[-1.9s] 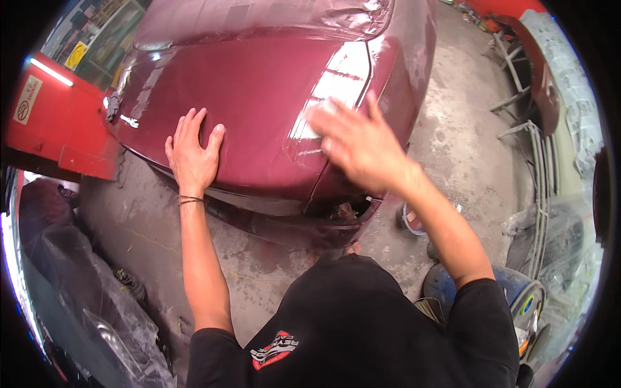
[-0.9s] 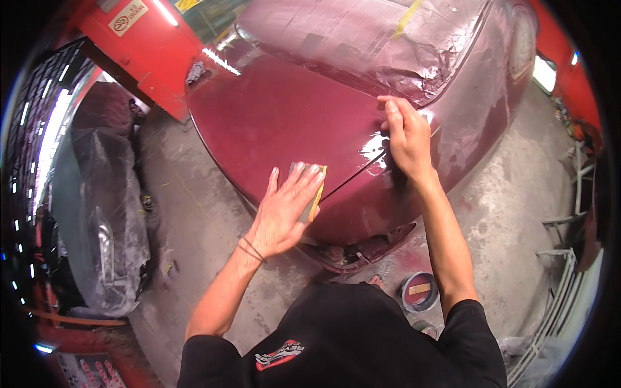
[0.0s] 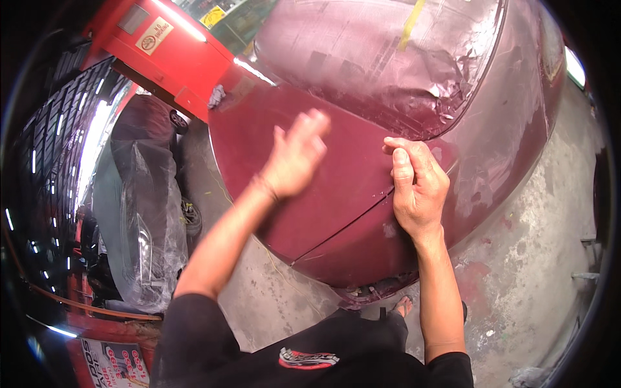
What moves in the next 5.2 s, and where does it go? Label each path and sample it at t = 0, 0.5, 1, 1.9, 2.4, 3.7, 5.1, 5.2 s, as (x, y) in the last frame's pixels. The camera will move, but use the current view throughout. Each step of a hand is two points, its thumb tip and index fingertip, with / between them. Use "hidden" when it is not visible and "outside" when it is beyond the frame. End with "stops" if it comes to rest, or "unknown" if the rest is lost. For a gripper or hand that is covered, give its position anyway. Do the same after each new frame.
yellow sanding block wrapped in dark sandpaper: (342, 192) (361, 166) (315, 179) (248, 200) (279, 238) (287, 221) hidden hidden
left hand: (319, 148)/(317, 122) (364, 190)/(370, 154) (330, 163)/(325, 133) (255, 216)/(247, 192) (283, 238)/(264, 218) (279, 218)/(286, 210) (293, 220)/(294, 216) (285, 204)/(285, 200)
right hand: (396, 152)/(391, 144) (401, 147)/(395, 136) (387, 147)/(384, 140) (385, 145)/(384, 135) (247, 155)/(242, 140) (229, 150)/(229, 138) (239, 147)/(243, 129) (235, 147)/(240, 129)

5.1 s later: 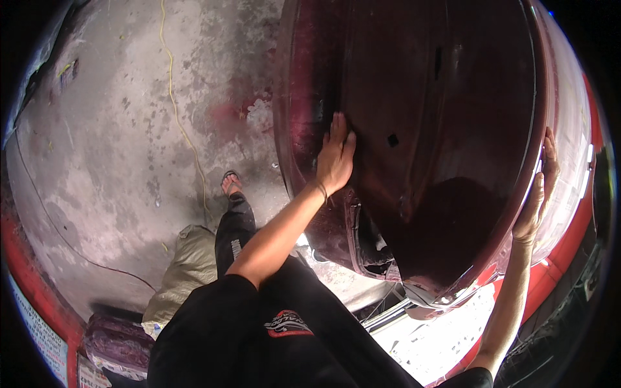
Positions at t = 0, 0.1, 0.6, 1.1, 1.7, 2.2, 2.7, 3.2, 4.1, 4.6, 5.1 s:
yellow sanding block wrapped in dark sandpaper: hidden hidden (271, 145) (132, 218) (172, 18) hidden hidden hidden hidden hidden hidden
left hand: (352, 126)/(340, 105) (357, 90)/(345, 70) (259, 133)/(266, 118) (119, 215)/(134, 197) (160, 17)/(185, 4) unknown
right hand: (540, 171)/(546, 135) (544, 172)/(548, 133) (537, 167)/(542, 129) (535, 152)/(540, 125) (531, 146)/(532, 130) unknown

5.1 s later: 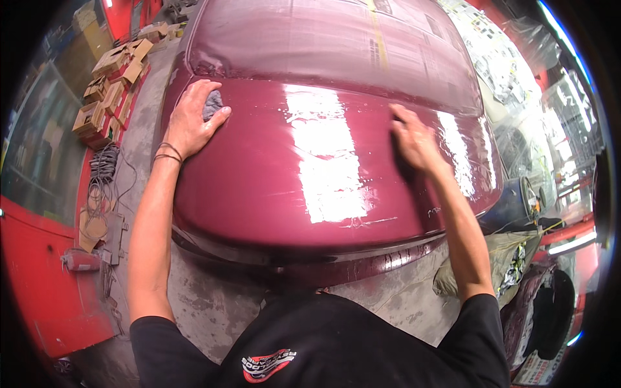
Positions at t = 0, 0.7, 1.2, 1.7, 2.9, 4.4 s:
crumpled gray rag: (212, 105) (207, 103) (214, 101) (196, 105) (414, 187) (480, 167)
left hand: (225, 109)/(217, 85) (227, 107)/(220, 83) (219, 109)/(211, 83) (213, 111)/(205, 84) (418, 200)/(428, 182) (484, 180)/(484, 168)
right hand: (391, 123)/(390, 106) (416, 127)/(418, 113) (415, 118)/(415, 107) (386, 119)/(383, 105) (455, 211)/(461, 198) (451, 214)/(461, 210)

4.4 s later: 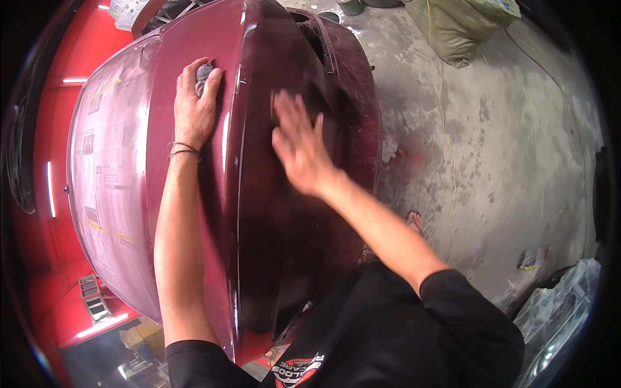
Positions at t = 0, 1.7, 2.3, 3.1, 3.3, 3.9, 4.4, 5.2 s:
yellow sanding block wrapped in dark sandpaper: (277, 107) hidden (336, 121) (306, 206) hidden hidden hidden hidden
crumpled gray rag: (203, 78) (181, 80) (180, 82) (187, 72) (194, 52) hidden hidden hidden
left hand: (219, 69)/(208, 59) (193, 75)/(191, 65) (194, 75)/(192, 66) (198, 75)/(207, 58) (200, 63)/(204, 46) (237, 99)/(220, 79) (237, 55)/(229, 34) (230, 71)/(214, 58)
right hand: (275, 139)/(282, 101) (336, 118)/(336, 111) (335, 122)/(338, 113) (302, 220)/(310, 196) (309, 160)/(318, 136) (347, 152)/(349, 131) (319, 203)/(324, 179) (293, 217)/(298, 190)

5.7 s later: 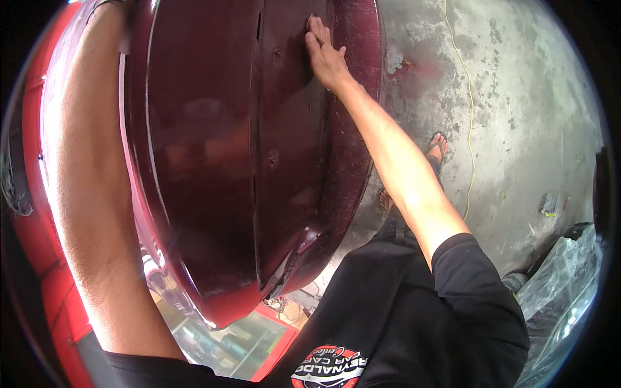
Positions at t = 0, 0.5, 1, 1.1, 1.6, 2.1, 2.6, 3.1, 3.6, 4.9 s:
yellow sanding block wrapped in dark sandpaper: hidden (313, 43) hidden hidden hidden hidden hidden outside outside hidden
right hand: (306, 44)/(315, 26) (308, 68)/(316, 47) (317, 80)/(328, 59) (315, 54)/(324, 38) (320, 32)/(327, 33) (324, 18)/(326, 23) (320, 16)/(324, 19) outside outside (294, 27)/(305, 17)

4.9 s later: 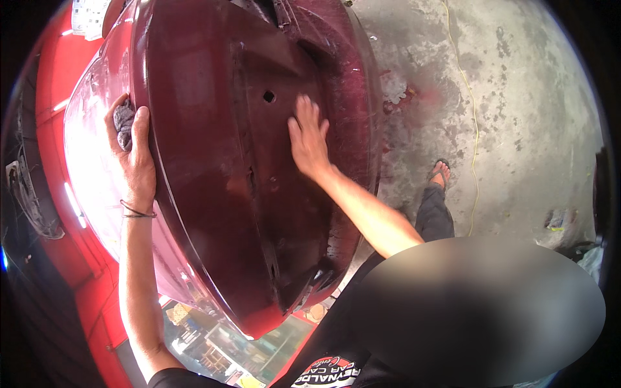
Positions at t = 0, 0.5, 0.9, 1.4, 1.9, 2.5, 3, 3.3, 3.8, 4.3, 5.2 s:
yellow sanding block wrapped in dark sandpaper: hidden (273, 90) (330, 102) (335, 59) (312, 59) (292, 49) (315, 88) (330, 139) (321, 178) (319, 167) (458, 201)
crumpled gray rag: (124, 125) (124, 119) (126, 115) (125, 115) (124, 118) (123, 127) (117, 121) (114, 86) (135, 127) (140, 119) (150, 148)
left hand: (141, 110)/(132, 96) (142, 104)/(133, 93) (144, 100)/(133, 90) (142, 101)/(132, 89) (142, 103)/(134, 91) (140, 110)/(130, 97) (138, 109)/(130, 92) (129, 82)/(122, 67) (160, 137)/(126, 111) (164, 124)/(134, 106) (154, 138)/(139, 143)
right hand: (288, 119)/(299, 95) (276, 102)/(286, 75) (336, 95)/(326, 91) (339, 57)/(349, 59) (303, 71)/(303, 56) (299, 72)/(299, 53) (320, 107)/(320, 89) (329, 168)/(331, 150) (320, 199)/(319, 185) (319, 188)/(318, 172) (458, 201)/(461, 183)

